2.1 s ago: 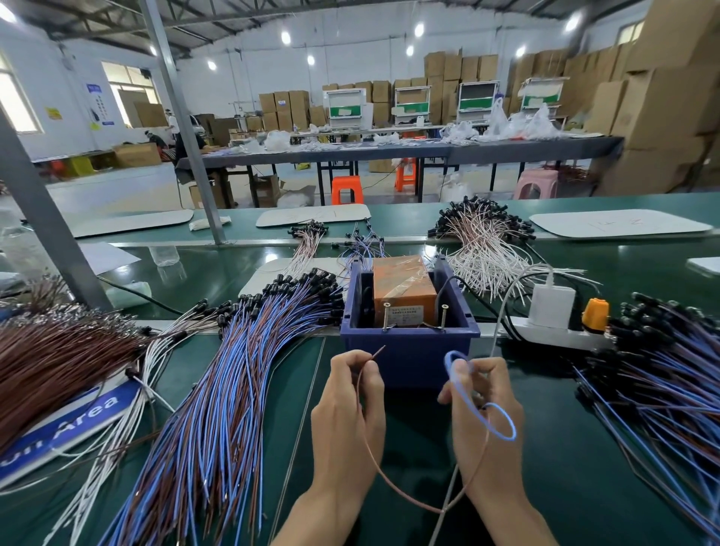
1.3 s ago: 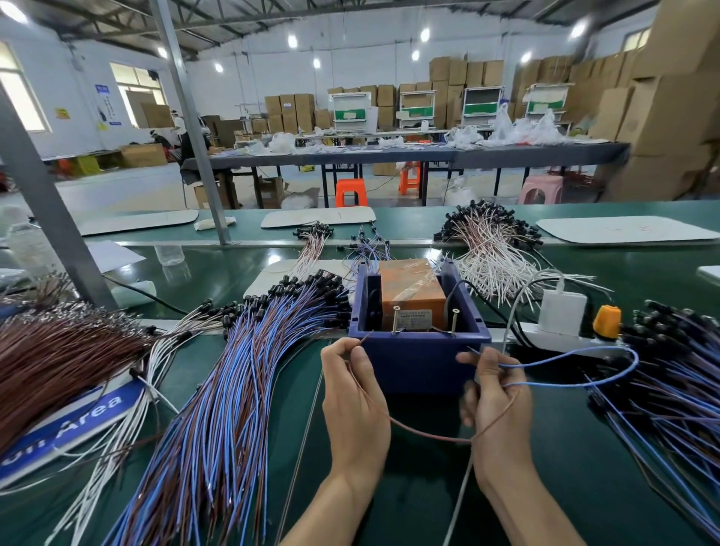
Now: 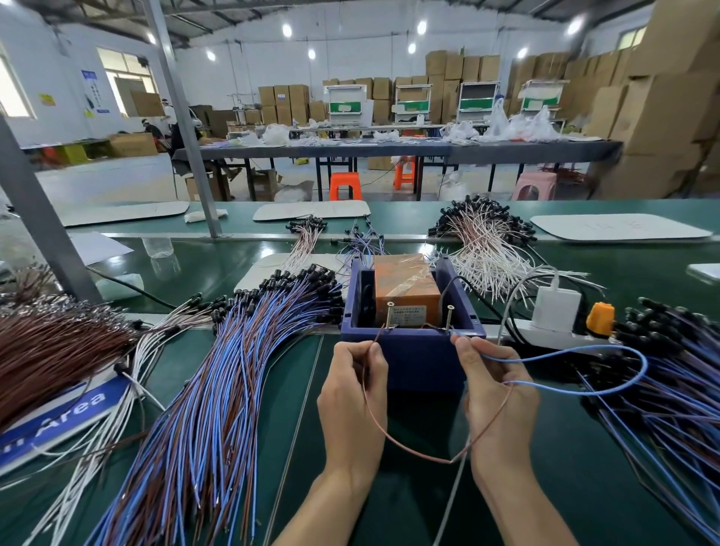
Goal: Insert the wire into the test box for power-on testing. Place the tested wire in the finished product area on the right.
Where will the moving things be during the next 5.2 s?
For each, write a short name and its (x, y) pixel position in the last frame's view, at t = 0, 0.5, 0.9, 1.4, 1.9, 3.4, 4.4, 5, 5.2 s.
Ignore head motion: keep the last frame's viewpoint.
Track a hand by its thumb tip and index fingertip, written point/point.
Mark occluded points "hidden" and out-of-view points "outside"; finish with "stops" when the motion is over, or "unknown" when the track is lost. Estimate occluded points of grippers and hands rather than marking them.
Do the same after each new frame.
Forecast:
blue and brown wire with black lamp socket: (512, 384) (510, 383) (511, 379) (510, 380) (510, 384) (527, 348) (700, 323) outside hidden
left hand: (378, 348)/(381, 357) (380, 349)/(381, 358) (382, 351)/(384, 358) (381, 350)/(384, 358) (378, 349)/(379, 355) (557, 360)/(525, 345) (618, 225)/(637, 243) (668, 352)/(659, 336) (580, 369)/(608, 366)
right hand: (459, 338)/(470, 342) (456, 340)/(467, 343) (458, 338)/(468, 339) (457, 337)/(467, 338) (460, 340)/(467, 344) (515, 290)/(502, 272) outside/(702, 390) outside (654, 446)/(632, 406)

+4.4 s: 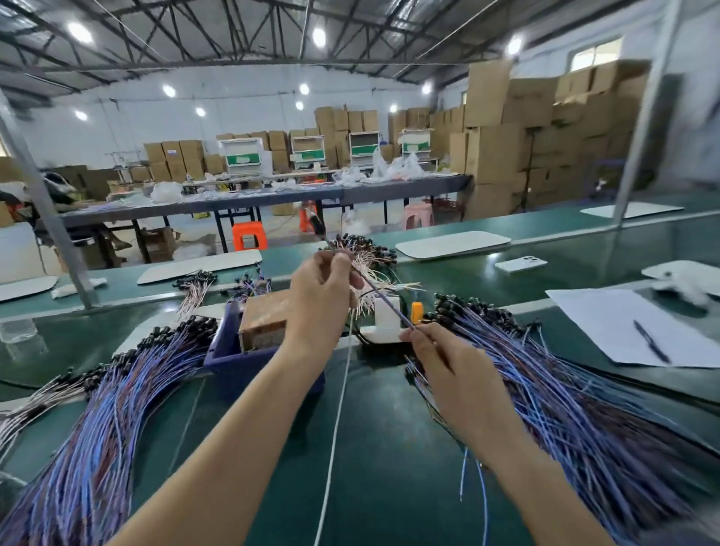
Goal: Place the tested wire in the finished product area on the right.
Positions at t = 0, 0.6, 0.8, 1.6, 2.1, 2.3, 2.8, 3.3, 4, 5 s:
blue and brown wire with black lamp socket: (388, 302) (465, 350) hidden hidden hidden hidden hidden hidden hidden hidden
blue and brown wire with black lamp socket: hidden hidden hidden hidden hidden hidden hidden (73, 391) (32, 371) (268, 402)
left hand: (342, 255)/(353, 263) (423, 324)/(426, 316) (372, 348)/(389, 342) (228, 420)/(242, 407) (95, 367)/(102, 363) (88, 388)/(95, 411) (98, 394)/(107, 400) (82, 384)/(89, 373) (32, 315)/(36, 322) (158, 375)/(188, 371)
right hand: (415, 332)/(402, 340) (483, 363)/(485, 334) (406, 383)/(397, 363) (263, 406)/(253, 410) (269, 404)/(254, 406) (270, 402)/(255, 403) (267, 400)/(252, 402) (272, 401)/(255, 402) (274, 400)/(256, 402) (326, 346)/(310, 340)

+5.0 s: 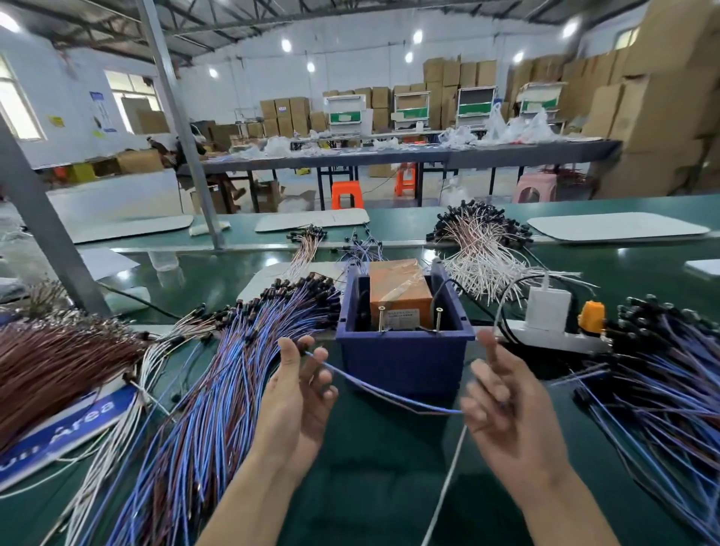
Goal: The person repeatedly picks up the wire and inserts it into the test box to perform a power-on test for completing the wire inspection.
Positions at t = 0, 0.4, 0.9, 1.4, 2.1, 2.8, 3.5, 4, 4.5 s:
blue and brown wire with black lamp socket: (411, 403) (426, 481) (409, 482) (406, 503) (414, 495) (406, 520) (407, 516) stops
left hand: (290, 341)/(320, 342) (398, 389)/(399, 383) (393, 379)/(404, 371) (394, 382)/(401, 382) (384, 376)/(388, 381) (351, 363)/(363, 360) (354, 363)/(362, 362) (359, 360)/(366, 362) (361, 360)/(366, 362)
right hand: (489, 346)/(468, 333) (408, 371)/(378, 355) (419, 375)/(397, 379) (383, 400)/(366, 383) (392, 381)/(370, 383) (452, 358)/(437, 356) stops

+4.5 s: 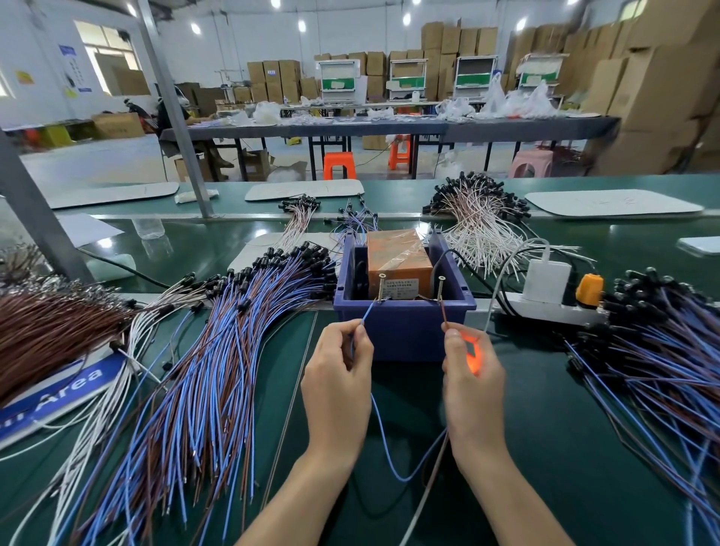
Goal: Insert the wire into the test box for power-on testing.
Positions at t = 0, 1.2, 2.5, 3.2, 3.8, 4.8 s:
blue and brown wire with black lamp socket: (407, 478) (408, 482) (409, 480) (415, 492) outside outside
left hand: (360, 330)/(365, 331) (363, 330)/(369, 333) (363, 329)/(369, 331) (371, 336)/(379, 340) outside/(719, 256) outside
right hand: (451, 328)/(440, 325) (453, 329)/(441, 327) (453, 326)/(442, 319) (453, 332)/(431, 327) outside outside

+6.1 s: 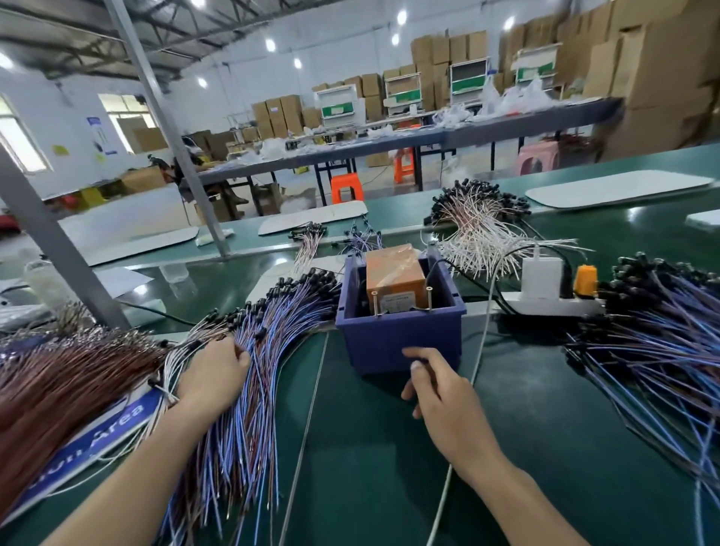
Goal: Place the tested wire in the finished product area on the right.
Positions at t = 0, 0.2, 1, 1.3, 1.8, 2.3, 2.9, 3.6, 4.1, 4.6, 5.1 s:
blue and brown wire with black lamp socket: (225, 377) (215, 339) (447, 383) (420, 436) (358, 463) (398, 374) (424, 464) (417, 451) (416, 453) (417, 447) (408, 457)
left hand: (239, 351)/(237, 361) (229, 311)/(227, 321) (406, 381)/(407, 368) (322, 347)/(325, 346) (472, 441)/(468, 396) (376, 369)/(390, 337) (413, 385)/(434, 380) (362, 358)/(376, 346) (334, 357)/(348, 349) (336, 360)/(349, 350) (339, 361)/(352, 351)
right hand: (416, 362)/(400, 353) (421, 361)/(405, 356) (533, 323)/(515, 325) (473, 347)/(454, 333) (477, 342)/(458, 327) (479, 342)/(462, 328) (432, 346)/(403, 342) (458, 343)/(454, 333) (469, 338)/(466, 327) (473, 337)/(470, 324) (447, 337)/(444, 324)

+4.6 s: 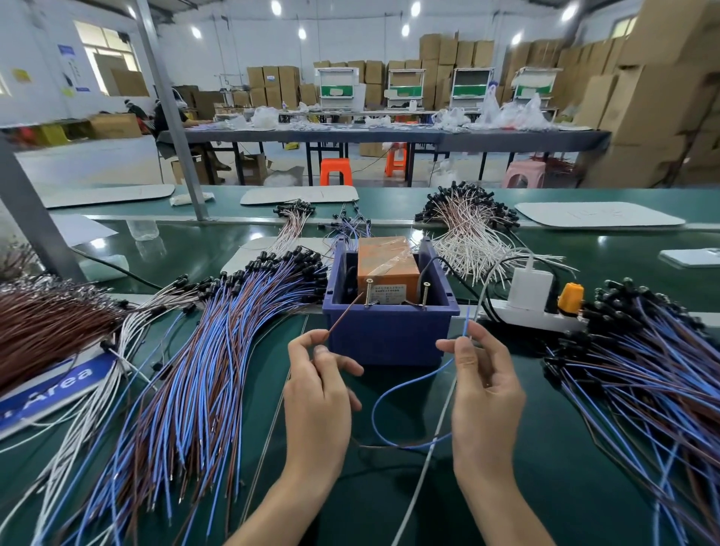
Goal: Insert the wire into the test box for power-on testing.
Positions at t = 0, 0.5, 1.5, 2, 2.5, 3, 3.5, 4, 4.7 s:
blue and brown wire with black lamp socket: (396, 446) (384, 455) (380, 456) (379, 460) (384, 459) (395, 458) (447, 385) (690, 393) outside
left hand: (319, 346)/(335, 337) (322, 347)/(338, 339) (323, 346)/(340, 339) (322, 347)/(340, 340) (321, 344)/(336, 337) (356, 356)/(359, 329) (454, 380)/(451, 368) (638, 325)/(677, 341) (636, 191)/(638, 205)
right hand: (466, 340)/(465, 326) (438, 337)/(437, 322) (430, 334)/(431, 318) (426, 334)/(422, 323) (440, 336)/(435, 321) (480, 333)/(444, 347) (482, 287)/(448, 313) outside/(681, 139) outside

